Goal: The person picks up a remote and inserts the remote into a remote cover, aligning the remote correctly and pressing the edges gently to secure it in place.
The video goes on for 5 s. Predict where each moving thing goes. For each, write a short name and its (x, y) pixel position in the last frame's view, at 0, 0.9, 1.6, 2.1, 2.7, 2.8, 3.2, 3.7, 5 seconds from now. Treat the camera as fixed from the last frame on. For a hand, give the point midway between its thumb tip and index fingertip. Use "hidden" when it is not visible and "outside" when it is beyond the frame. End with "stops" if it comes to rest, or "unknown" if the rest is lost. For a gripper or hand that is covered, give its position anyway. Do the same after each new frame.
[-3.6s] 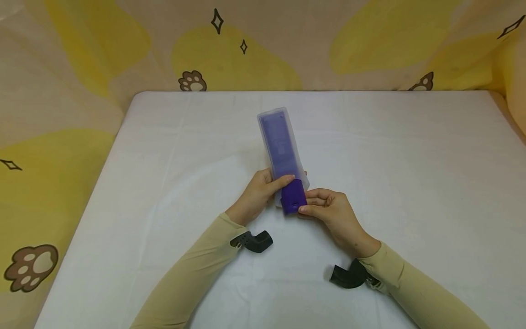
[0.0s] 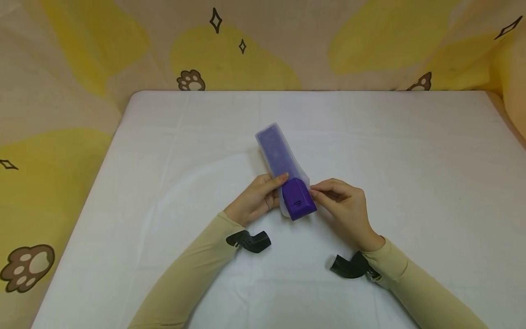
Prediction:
purple-backed remote control: (286, 172) (268, 157) (272, 161) (274, 167) (277, 166) (277, 165) (278, 162) (283, 159) (285, 153)
translucent silicone remote cover: (283, 168) (267, 156) (271, 161) (275, 169) (278, 167) (278, 168) (278, 165) (283, 163) (285, 156)
left hand: (289, 177) (273, 163) (273, 161) (274, 164) (291, 180) (290, 180) (287, 179) (286, 175) (285, 173)

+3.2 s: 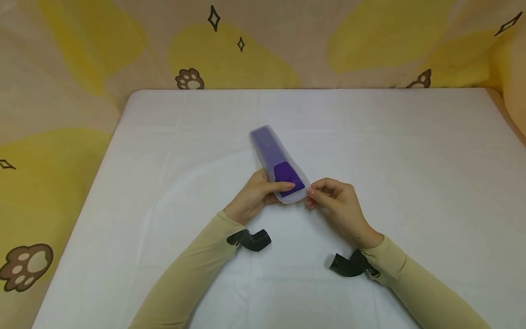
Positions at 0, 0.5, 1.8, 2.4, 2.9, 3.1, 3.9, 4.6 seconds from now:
purple-backed remote control: (277, 161) (282, 158) (284, 152) (285, 154) (285, 153) (284, 154) (280, 151) (283, 156)
translucent silicone remote cover: (278, 164) (283, 162) (284, 154) (286, 157) (285, 156) (285, 156) (281, 153) (284, 158)

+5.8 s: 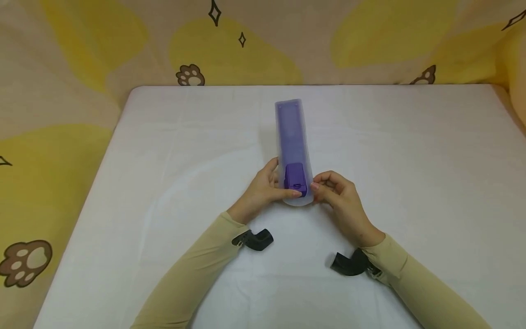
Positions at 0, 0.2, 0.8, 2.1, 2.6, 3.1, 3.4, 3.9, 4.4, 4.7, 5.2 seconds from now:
purple-backed remote control: (293, 149) (299, 152) (308, 159) (314, 155) (317, 154) (320, 150) (320, 153) stops
translucent silicone remote cover: (293, 153) (299, 156) (308, 161) (314, 158) (316, 156) (320, 153) (319, 156) stops
left hand: (293, 175) (296, 178) (302, 187) (305, 201) (304, 201) (302, 199) (297, 203) (299, 205) (296, 204) (298, 206) (300, 207)
right hand: (309, 185) (310, 183) (311, 183) (314, 179) (314, 178) (311, 178) (311, 177) (313, 177) (317, 176) stops

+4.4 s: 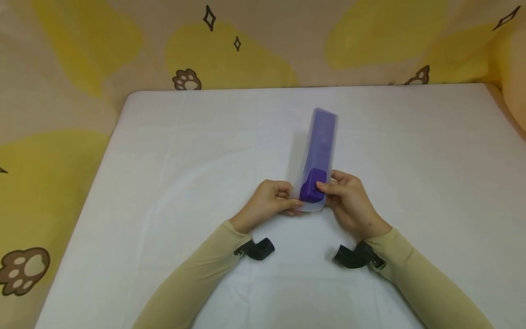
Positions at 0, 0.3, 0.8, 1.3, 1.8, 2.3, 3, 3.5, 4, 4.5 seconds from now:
purple-backed remote control: (319, 156) (318, 157) (317, 157) (315, 159) (318, 157) (321, 155) (324, 152) (322, 149) (295, 166) (294, 166)
translucent silicone remote cover: (317, 160) (316, 161) (317, 161) (314, 163) (317, 160) (319, 159) (322, 157) (321, 152) (295, 167) (294, 167)
left hand: (292, 205) (294, 207) (297, 208) (297, 208) (299, 206) (301, 203) (301, 204) (302, 205) (287, 171) (286, 172)
right hand: (313, 177) (314, 178) (314, 177) (312, 179) (313, 176) (314, 175) (315, 174) (313, 177) (299, 197) (301, 187)

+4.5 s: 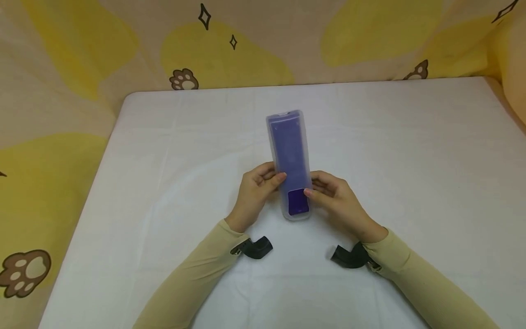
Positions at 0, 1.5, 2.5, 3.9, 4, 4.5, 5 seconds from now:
purple-backed remote control: (292, 164) (293, 145) (291, 153) (290, 157) (290, 158) (292, 161) (293, 161)
translucent silicone remote cover: (292, 165) (293, 143) (291, 151) (290, 155) (290, 156) (292, 160) (293, 159)
left hand: (284, 171) (282, 149) (280, 151) (277, 149) (277, 150) (279, 151) (282, 156)
right hand: (299, 186) (301, 162) (303, 166) stops

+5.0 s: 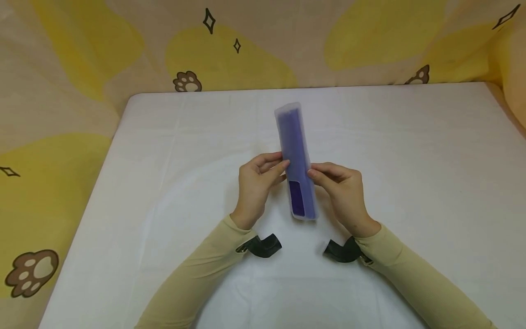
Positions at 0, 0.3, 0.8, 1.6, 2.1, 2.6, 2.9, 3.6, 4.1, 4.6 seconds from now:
left hand: (284, 159) (287, 160) (287, 159) (281, 155) (278, 155) (279, 157) (280, 158) (282, 169) (281, 169) unknown
right hand: (305, 170) (302, 173) (298, 175) (293, 186) (296, 182) stops

